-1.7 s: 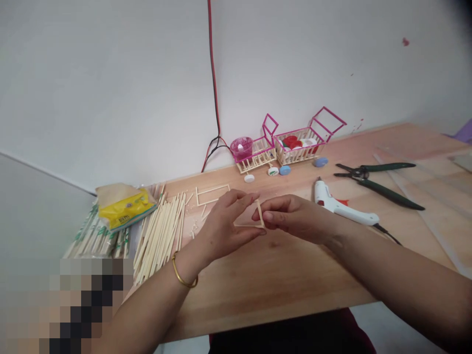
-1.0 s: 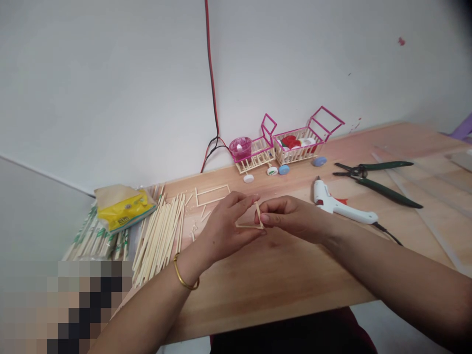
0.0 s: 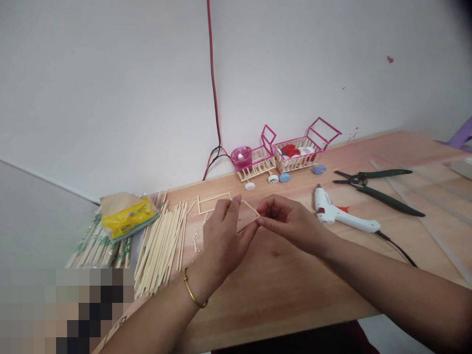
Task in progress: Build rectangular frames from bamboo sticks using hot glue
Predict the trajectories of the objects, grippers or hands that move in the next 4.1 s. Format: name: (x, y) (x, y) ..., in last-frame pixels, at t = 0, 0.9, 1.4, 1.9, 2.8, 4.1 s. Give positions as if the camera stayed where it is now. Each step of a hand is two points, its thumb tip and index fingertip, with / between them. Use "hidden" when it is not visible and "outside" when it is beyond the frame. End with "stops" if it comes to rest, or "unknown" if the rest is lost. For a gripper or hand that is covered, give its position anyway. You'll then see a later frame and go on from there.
rectangular bamboo stick frame: (244, 215) (244, 216) (247, 218) (249, 220) (260, 225) (258, 250)
left hand: (255, 222)/(241, 196) (255, 221)/(242, 196) (263, 229)/(253, 202) (264, 231)/(255, 199) (274, 241)/(270, 213) (261, 229)/(277, 235)
right hand: (259, 221)/(259, 215) (259, 220)/(259, 219) (266, 205)/(262, 209) (265, 209)/(270, 221) (264, 220)/(269, 229) (268, 225)/(260, 226)

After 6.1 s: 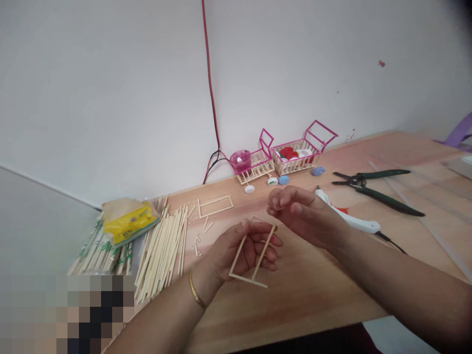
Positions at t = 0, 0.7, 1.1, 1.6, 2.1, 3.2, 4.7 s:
rectangular bamboo stick frame: (254, 252) (243, 239) (239, 236) (238, 238) (238, 236) (233, 219) (247, 216)
left hand: (248, 218)/(274, 229) (235, 209)/(260, 215) (232, 208)/(255, 212) (230, 212)/(254, 216) (229, 204)/(254, 214) (215, 197)/(231, 193) (251, 230)/(251, 232)
right hand: (292, 205)/(286, 206) (288, 191)/(291, 207) (277, 192)/(270, 198) (287, 197)/(300, 222) (324, 233)/(325, 249) (252, 236)/(257, 235) (279, 196)/(271, 188)

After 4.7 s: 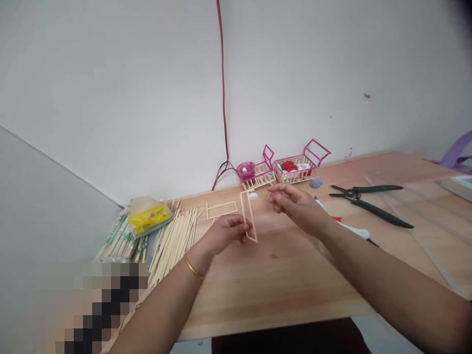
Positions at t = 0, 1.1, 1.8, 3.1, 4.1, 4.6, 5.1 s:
rectangular bamboo stick frame: (249, 215) (259, 199) (263, 207) (262, 214) stops
rectangular bamboo stick frame: (222, 208) (222, 209) (257, 210) (263, 218) stops
left hand: (251, 227)/(251, 230) (210, 213)/(207, 216) (249, 221)/(245, 221) (249, 227)/(248, 231) (246, 224)/(249, 227) stops
right hand: (275, 198)/(269, 192) (268, 207)/(265, 212) (257, 225)/(258, 229) (275, 207)/(276, 209) (276, 208)/(281, 214) (275, 208)/(274, 210) (275, 209)/(275, 207)

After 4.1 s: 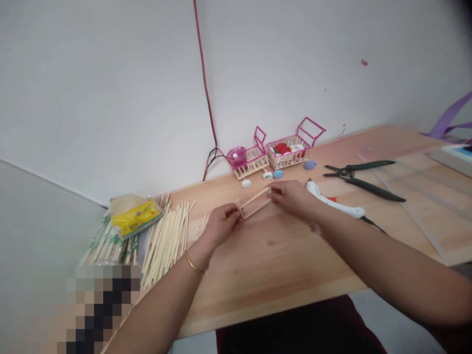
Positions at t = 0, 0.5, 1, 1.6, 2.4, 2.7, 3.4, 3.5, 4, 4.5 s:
rectangular bamboo stick frame: (255, 202) (254, 202) (254, 201) (251, 201) (244, 205) (243, 205) (243, 213) stops
rectangular bamboo stick frame: (254, 206) (254, 206) (255, 205) (252, 205) (244, 209) (242, 208) (241, 216) stops
left hand: (240, 214)/(244, 216) (239, 212)/(244, 215) (237, 215)/(243, 218) (235, 211)/(237, 211) (224, 205)/(228, 208) stops
right hand: (271, 194)/(275, 200) (269, 194)/(268, 196) (269, 196)/(270, 194) (266, 196)/(268, 199) (262, 209)/(261, 208) (261, 213)/(261, 213) (261, 229)/(259, 228) stops

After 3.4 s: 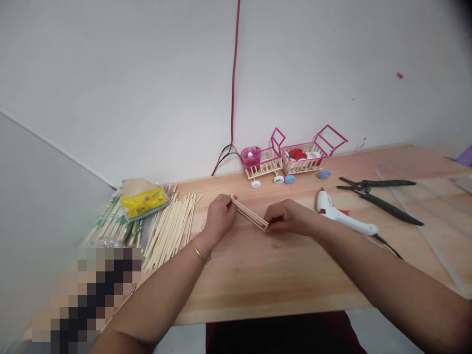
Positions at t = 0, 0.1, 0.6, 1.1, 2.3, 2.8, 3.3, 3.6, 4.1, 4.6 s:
rectangular bamboo stick frame: (250, 212) (250, 213) (251, 213) (249, 213) (255, 208) (255, 207) (253, 204) (254, 204) (251, 207) (260, 228)
rectangular bamboo stick frame: (249, 215) (248, 216) (249, 217) (248, 217) (254, 212) (254, 211) (253, 209) (254, 210) (250, 214) (258, 234)
left hand: (234, 202)/(238, 202) (233, 203)/(237, 202) (234, 203)/(236, 205) (233, 203)/(237, 205) (234, 206)/(234, 211) (236, 207)/(234, 212) (238, 204)/(234, 212) (236, 205)/(234, 211) (233, 200)/(233, 210) (252, 209)/(253, 218)
right hand: (267, 231)/(265, 230) (267, 232)/(266, 231) (266, 233)/(264, 232) (267, 232)/(263, 232) (276, 217)/(272, 218) (273, 215)/(272, 216) (272, 209)/(275, 213) (271, 210)/(274, 214) (267, 216)/(273, 219) (270, 206)/(266, 204)

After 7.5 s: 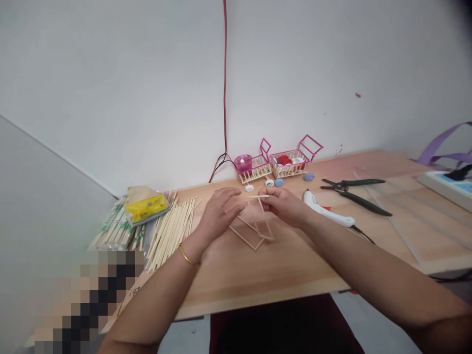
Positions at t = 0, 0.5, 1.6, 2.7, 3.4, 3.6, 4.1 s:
rectangular bamboo stick frame: (257, 214) (260, 223) (232, 200) (248, 230) (246, 205) stops
rectangular bamboo stick frame: (248, 230) (248, 230) (248, 230) (247, 235) (247, 210) stops
left hand: (243, 208)/(242, 194) (256, 212)/(252, 216) (218, 189)/(217, 194) (235, 220)/(233, 222) (239, 210)/(231, 213) stops
right hand: (259, 198)/(263, 202) (255, 213)/(256, 213) (298, 250)/(291, 255) (258, 230)/(261, 232) (261, 210)/(261, 205) (263, 210)/(261, 205) (263, 208)/(265, 208)

